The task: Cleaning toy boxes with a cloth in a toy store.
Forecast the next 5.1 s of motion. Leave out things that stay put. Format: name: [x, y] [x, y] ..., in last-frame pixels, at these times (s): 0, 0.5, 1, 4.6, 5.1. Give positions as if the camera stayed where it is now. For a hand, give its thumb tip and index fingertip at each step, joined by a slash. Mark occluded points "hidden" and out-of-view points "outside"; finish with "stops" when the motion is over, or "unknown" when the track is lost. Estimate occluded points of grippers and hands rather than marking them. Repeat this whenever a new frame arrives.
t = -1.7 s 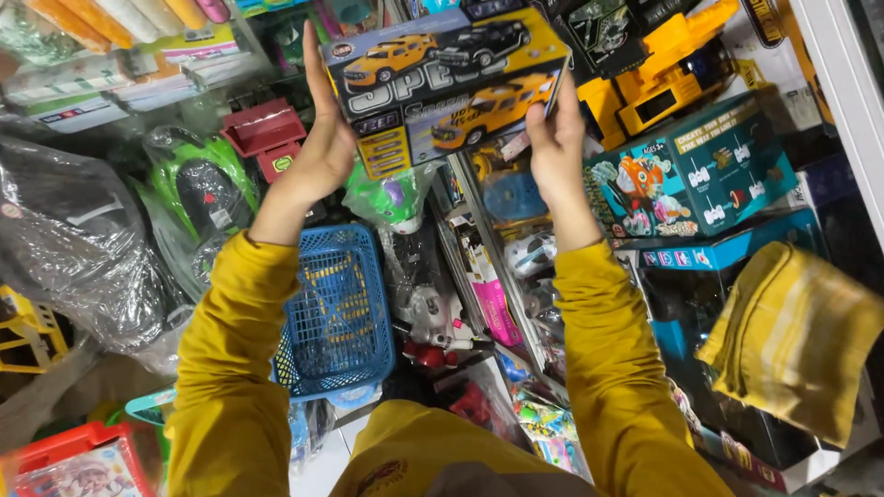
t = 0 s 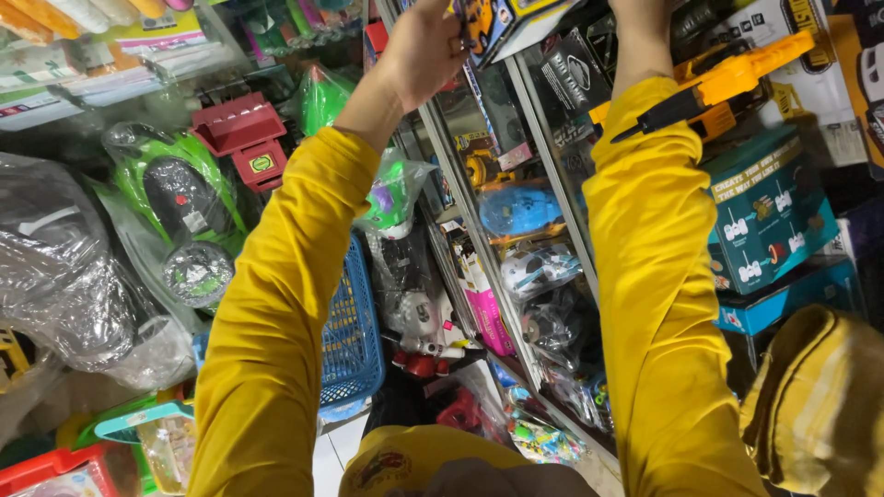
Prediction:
black and yellow toy jeep box: [517, 22] [532, 18] [521, 20] outside outside
left hand: outside/[486, 2] outside [492, 20]/[499, 14] outside outside

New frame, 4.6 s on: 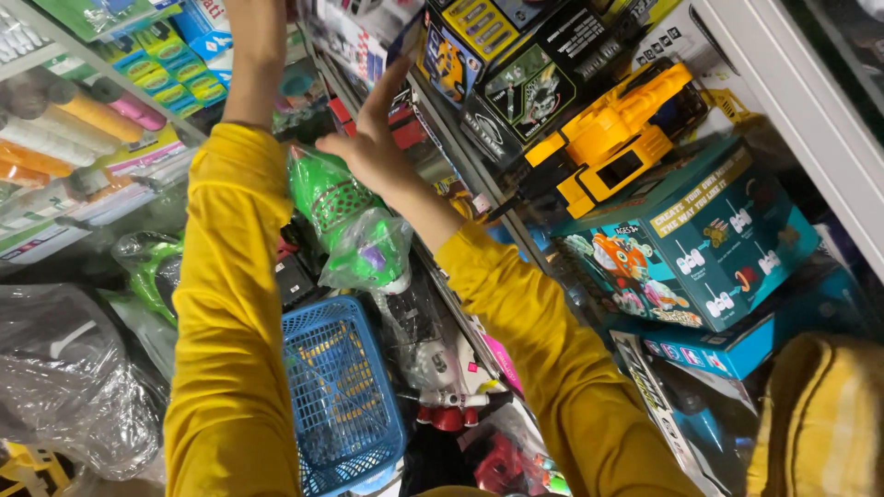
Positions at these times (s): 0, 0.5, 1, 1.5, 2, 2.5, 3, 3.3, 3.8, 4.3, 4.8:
white First Aid Pioneer toy ambulance box: [359, 30] [363, 46] [342, 107] [508, 403] outside outside outside outside outside outside outside
yellow striped cloth: [825, 418] [825, 418] [825, 418] [825, 418] [825, 418] [804, 406] [672, 492] [691, 465] [729, 461] [721, 458] outside
left hand: outside [302, 24]/outside [292, 188]/[294, 89] [489, 436]/[479, 352] outside/[558, 463] outside outside outside outside outside outside
right hand: [318, 129]/[395, 54] [373, 81]/[406, 60] [383, 165]/[418, 119] [537, 422]/[523, 396] outside outside outside outside outside outside outside

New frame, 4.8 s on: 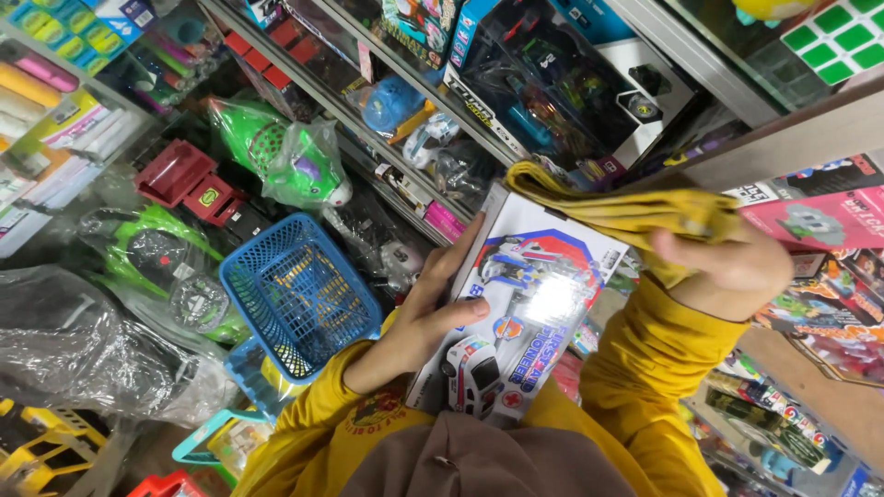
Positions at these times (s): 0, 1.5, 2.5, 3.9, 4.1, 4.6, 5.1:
white First Aid Pioneer toy ambulance box: [519, 306] [517, 304] [528, 315] [535, 321] [526, 316] [511, 304] [518, 294]
yellow striped cloth: [633, 214] [661, 237] [604, 204] [610, 213] [622, 216] [620, 192] [613, 225]
left hand: [484, 309]/[477, 220] [487, 310]/[481, 222] [499, 317]/[494, 228] [502, 317]/[500, 230] [499, 315]/[496, 231] [475, 299]/[470, 212] [478, 295]/[463, 203]
right hand: [652, 235]/[628, 205] [662, 263]/[652, 237] [645, 232]/[643, 224] [651, 250]/[633, 220] [643, 242]/[623, 215] [614, 250]/[607, 217] [588, 295]/[618, 231]

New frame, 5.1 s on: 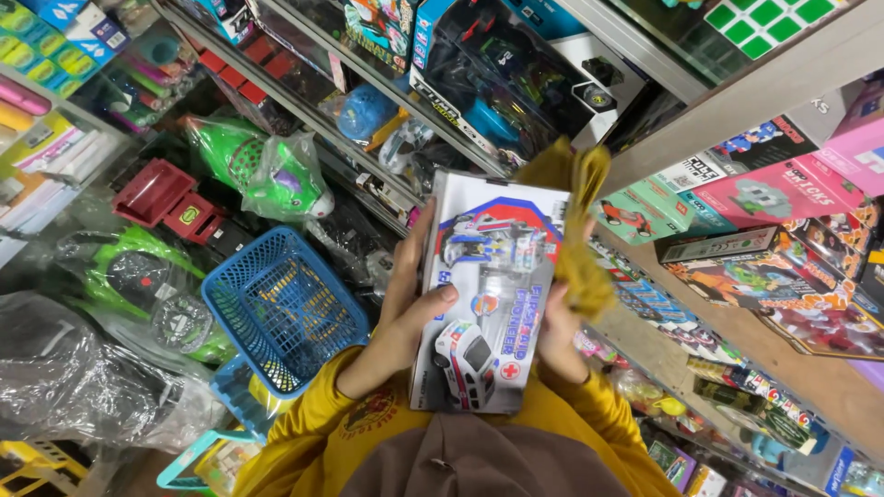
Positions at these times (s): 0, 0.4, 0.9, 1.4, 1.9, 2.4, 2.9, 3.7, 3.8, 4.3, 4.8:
white First Aid Pioneer toy ambulance box: [489, 293] [487, 293] [490, 301] [504, 303] [505, 302] [495, 301] [498, 298] [497, 299] [502, 299] [486, 287] [471, 269]
yellow striped cloth: [577, 221] [573, 230] [576, 279] [608, 250] [600, 231] [580, 286] [601, 270] [600, 245] [602, 228] [568, 296] [561, 269]
left hand: [450, 296]/[431, 208] [448, 298]/[430, 210] [453, 296]/[435, 210] [460, 302]/[447, 212] [462, 300]/[448, 211] [456, 296]/[441, 208] [459, 302]/[444, 213] [455, 306]/[437, 214] [457, 309]/[437, 215] [448, 296]/[422, 203] [437, 277]/[411, 196]
right hand: [559, 290]/[585, 227] [559, 296]/[557, 245] [559, 325]/[588, 253] [606, 317]/[608, 237] [601, 308]/[600, 224] [585, 313]/[560, 255] [616, 327]/[606, 256] [618, 311]/[608, 216] [623, 293]/[594, 220] [582, 319]/[548, 252] [592, 324]/[576, 225]

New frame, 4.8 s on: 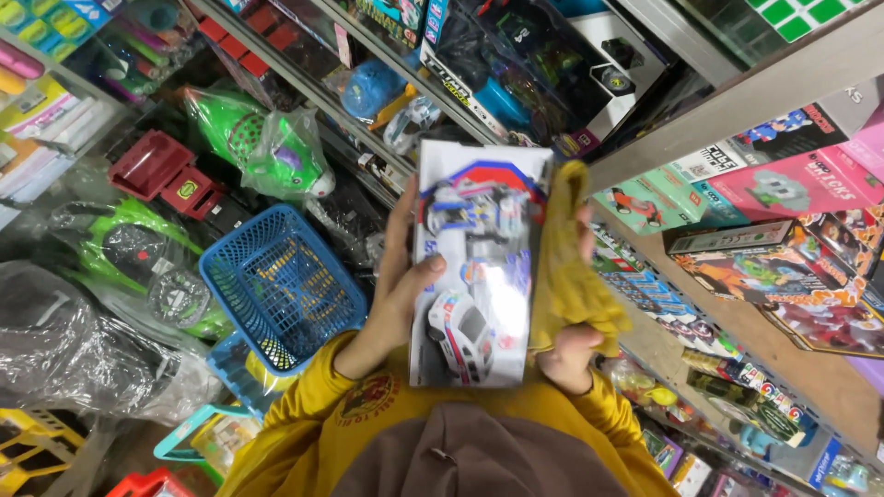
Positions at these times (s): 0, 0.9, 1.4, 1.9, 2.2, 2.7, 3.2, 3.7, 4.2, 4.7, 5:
white First Aid Pioneer toy ambulance box: [477, 262] [469, 272] [450, 256] [484, 279] [464, 267] [480, 281] [451, 250] [453, 308] [450, 259] [472, 286] [473, 283]
yellow striped cloth: [569, 265] [562, 285] [553, 298] [580, 270] [554, 295] [574, 256] [547, 289] [546, 298] [581, 265] [621, 263] [622, 275]
left hand: [442, 270]/[417, 183] [423, 286]/[392, 180] [423, 281]/[384, 175] [437, 287]/[403, 186] [427, 282]/[389, 183] [436, 285]/[401, 188] [415, 263]/[349, 192] [377, 283]/[389, 195] [372, 287]/[345, 197] [375, 306]/[354, 212] [378, 309]/[354, 211]
right hand: [599, 323]/[586, 220] [555, 315]/[521, 233] [570, 323]/[552, 229] [609, 334]/[589, 223] [586, 341]/[557, 238] [592, 306]/[569, 209] [520, 321]/[517, 245] [545, 343]/[503, 274] [574, 288]/[585, 240] [619, 296]/[599, 247] [622, 302]/[617, 228]

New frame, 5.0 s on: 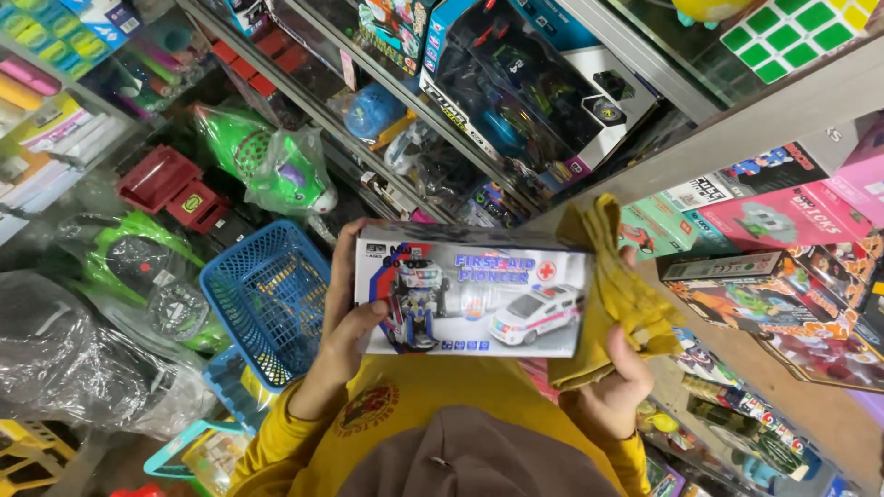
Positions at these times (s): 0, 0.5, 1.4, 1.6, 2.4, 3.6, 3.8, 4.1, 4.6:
white First Aid Pioneer toy ambulance box: [472, 293] [480, 303] [484, 294] [493, 324] [490, 308] [481, 298] [492, 315] [485, 298] [487, 312]
yellow striped cloth: [619, 293] [616, 273] [621, 303] [626, 272] [626, 303] [615, 328] [630, 300] [626, 315] [620, 279]
left hand: [379, 312]/[361, 217] [378, 320]/[371, 219] [391, 321]/[383, 221] [387, 325]/[391, 227] [388, 325]/[381, 223] [384, 320]/[373, 222] [389, 327]/[380, 228] [386, 321]/[371, 221] [381, 325]/[375, 220]
right hand: [617, 318]/[616, 246] [610, 320]/[588, 286] [634, 320]/[629, 268] [640, 318]/[625, 280] [620, 336]/[590, 310] [605, 335]/[576, 308] [638, 329]/[606, 285] [631, 330]/[604, 283] [619, 325]/[598, 291]

